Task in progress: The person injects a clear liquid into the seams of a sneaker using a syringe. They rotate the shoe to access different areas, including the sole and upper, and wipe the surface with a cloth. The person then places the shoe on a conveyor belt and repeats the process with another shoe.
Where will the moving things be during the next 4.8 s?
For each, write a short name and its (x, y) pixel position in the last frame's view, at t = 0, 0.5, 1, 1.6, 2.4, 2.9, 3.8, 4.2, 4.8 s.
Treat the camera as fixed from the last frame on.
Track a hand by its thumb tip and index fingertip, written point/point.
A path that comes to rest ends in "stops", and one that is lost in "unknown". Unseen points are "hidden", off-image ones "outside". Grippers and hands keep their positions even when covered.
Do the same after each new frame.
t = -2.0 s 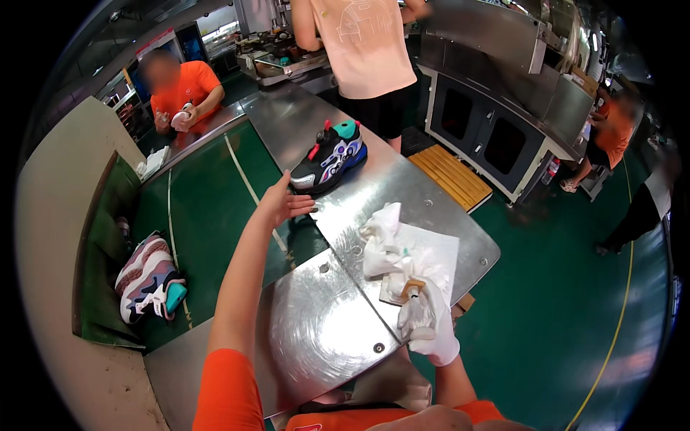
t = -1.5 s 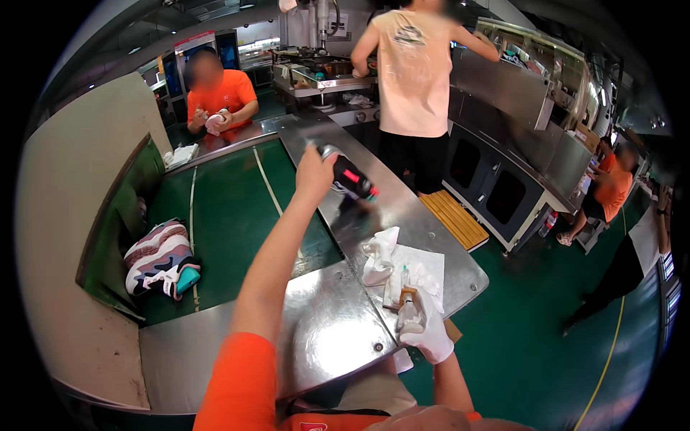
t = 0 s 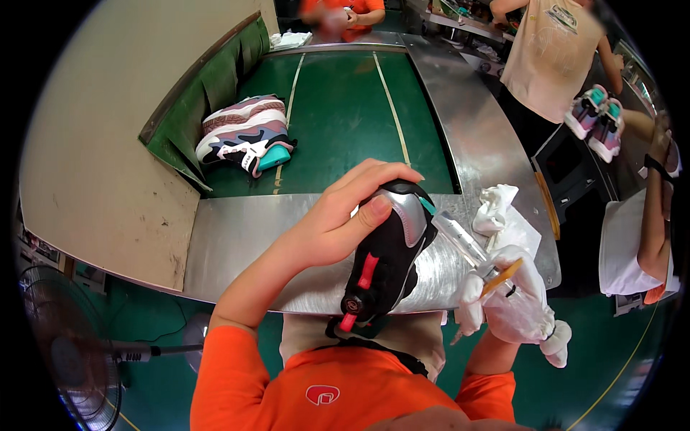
black and silver sneaker with red tabs: (386, 253) (385, 246) (371, 218) (353, 198) (360, 205) (364, 213) (366, 219) (365, 224) (357, 232)
clear syringe with a green tip: (474, 254) (464, 248) (436, 229) (408, 221) (410, 236) (421, 257) (435, 270) (435, 274) (433, 275)
left hand: (391, 203)/(409, 176) (389, 203)/(404, 176) (346, 177)/(366, 159) (315, 159)/(332, 149) (312, 158)/(324, 149) (313, 158)/(326, 147) (313, 158)/(327, 153) (308, 161)/(322, 157) (300, 163)/(312, 168)
right hand: (505, 297)/(482, 254) (508, 291)/(482, 252) (478, 257)/(456, 227) (447, 246)/(431, 226) (437, 269)/(428, 249) (450, 275)/(436, 260) (473, 281)/(444, 267) (510, 323)/(452, 276) (498, 324)/(451, 285)

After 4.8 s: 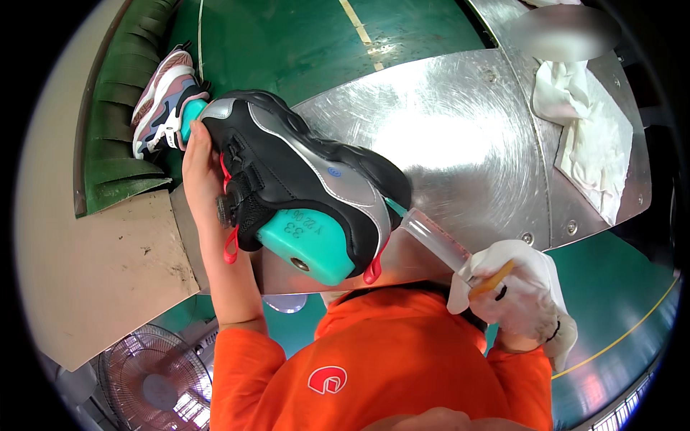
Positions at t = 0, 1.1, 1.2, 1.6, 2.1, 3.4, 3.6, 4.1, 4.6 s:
black and silver sneaker with red tabs: (302, 185) (291, 197) (292, 201) (307, 230) (322, 235) (348, 223) (355, 225) (361, 221) (365, 221)
clear syringe with a green tip: (447, 248) (442, 243) (443, 241) (439, 241) (438, 242) (329, 169) (370, 179) (384, 196) (409, 196)
left hand: (194, 123)/(225, 109) (196, 169)/(221, 162) (195, 186)/(215, 177) (239, 276)/(248, 261) (266, 295)/(279, 277) (336, 268)/(358, 265) (359, 275)/(378, 290) (368, 285)/(389, 293) (376, 290)/(393, 294)
right hand: (545, 372)/(483, 266) (531, 362)/(462, 264) (531, 362)/(462, 262) (518, 370)/(457, 259) (504, 375)/(449, 253) (484, 98)/(393, 73) (569, 99)/(440, 75) unknown

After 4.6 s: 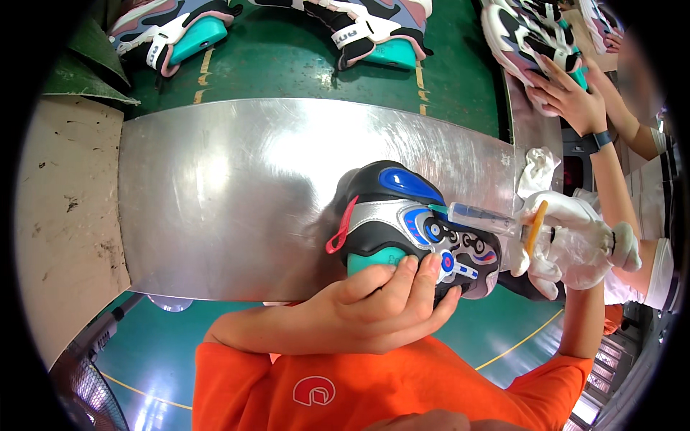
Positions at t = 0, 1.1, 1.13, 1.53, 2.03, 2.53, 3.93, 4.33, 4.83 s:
black and silver sneaker with red tabs: (418, 232) (426, 224) (427, 224) (428, 224) (432, 223) (435, 227) (441, 233) (445, 234) (449, 236)
clear syringe with a green tip: (498, 223) (502, 230) (503, 230) (512, 232) (519, 234) (521, 235) (525, 251) (530, 261) (527, 271)
left hand: (421, 291)/(448, 291) (433, 286)/(462, 279) (434, 285)/(462, 278) (451, 287)/(465, 278) (437, 277)/(464, 276) (431, 277)/(465, 278) (411, 274)/(452, 270) (411, 270)/(450, 266) (410, 280)/(449, 260)
right hand: (635, 268)/(515, 208) (651, 314)/(529, 220) (651, 315)/(530, 220) (653, 309)/(532, 222) (641, 292)/(531, 226) (634, 279)/(530, 227) (585, 273)/(518, 251) (587, 307)/(536, 264) (574, 309)/(530, 272)

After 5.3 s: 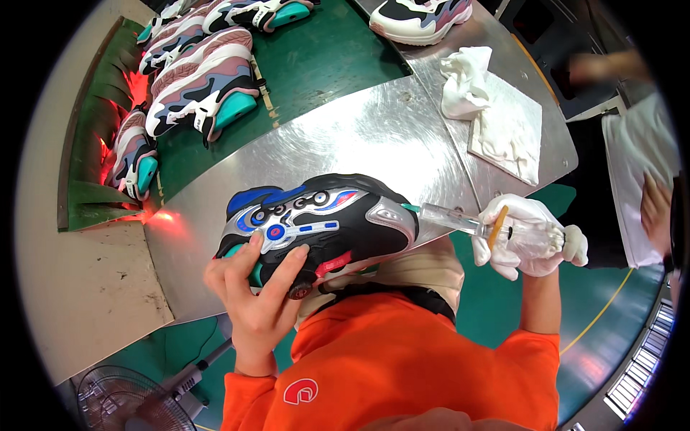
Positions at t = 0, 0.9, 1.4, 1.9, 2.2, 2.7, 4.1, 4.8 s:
black and silver sneaker with red tabs: (315, 228) (321, 233) (327, 218) (336, 201) (341, 200) (339, 201) (301, 169) (287, 49)
clear syringe with a green tip: (468, 224) (478, 245) (454, 259) (431, 249) (423, 251) (418, 256) (481, 185) (477, 190)
left hand: (295, 281)/(299, 251) (317, 290)/(311, 268) (323, 270)/(310, 233) (316, 240)/(300, 194) (311, 234)/(297, 187) (313, 235)/(301, 187) (282, 209)/(240, 175) (360, 13)/(334, 7)
right hand: (583, 268)/(482, 217) (577, 303)/(483, 229) (480, 367)/(462, 267) (437, 338)/(429, 265) (422, 341)/(420, 271) (416, 340)/(416, 273) (424, 216)/(476, 180) (424, 219)/(460, 196)

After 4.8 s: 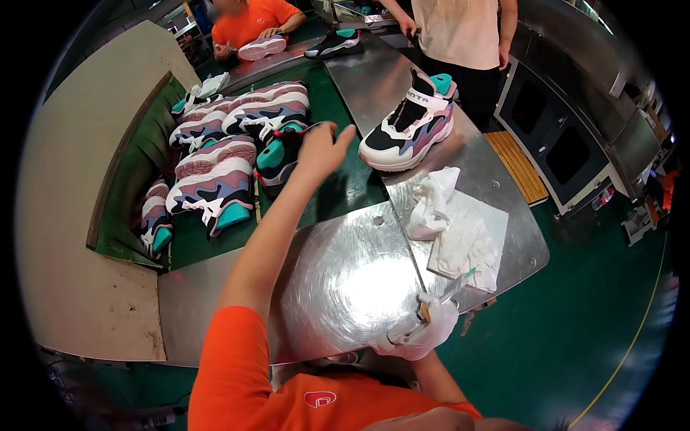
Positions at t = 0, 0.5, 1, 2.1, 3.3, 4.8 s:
white, mauve and blue sneaker: (410, 129) (403, 133) (374, 117) (306, 321) (297, 323) (308, 325)
clear syringe with a green tip: (440, 300) (434, 298) (426, 290) (362, 307) (290, 300) (365, 307)
left hand: (347, 131)/(328, 122) (410, 113)/(442, 115) (344, 105)/(356, 91) (268, 378)/(275, 355) (270, 383)/(280, 358) (272, 364)/(277, 354)
right hand: (386, 325)/(422, 306) (378, 328)/(423, 303) (379, 329)/(418, 291) (405, 344)/(378, 285) (346, 302)/(305, 281) (481, 323)/(388, 290)

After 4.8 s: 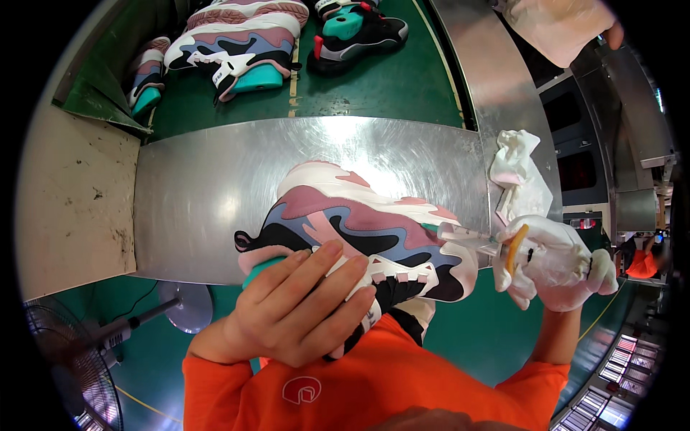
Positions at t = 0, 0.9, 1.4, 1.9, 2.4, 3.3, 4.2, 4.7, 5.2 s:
white, mauve and blue sneaker: (356, 242) (380, 247) (389, 251) (395, 246) (398, 246) (401, 251) (439, 232) (440, 209) (435, 231)
clear syringe with a green tip: (485, 245) (508, 257) (511, 266) (509, 272) (504, 286) (511, 299) (479, 292) (458, 282) (507, 279)
left hand: (345, 303)/(363, 291) (345, 292)/(353, 282) (345, 293)/(356, 285) (360, 304)/(366, 294) (360, 303)/(371, 293) (372, 302)/(373, 289) (392, 262)/(421, 222) (400, 220)/(408, 164) (387, 271)/(404, 231)
right hand: (616, 291)/(501, 232) (597, 288)/(521, 255) (594, 302)/(518, 262) (566, 318)/(514, 263) (549, 341)/(511, 278) (554, 377)/(515, 296) (448, 384)/(477, 294) (418, 358)/(455, 289) (464, 342)/(501, 284)

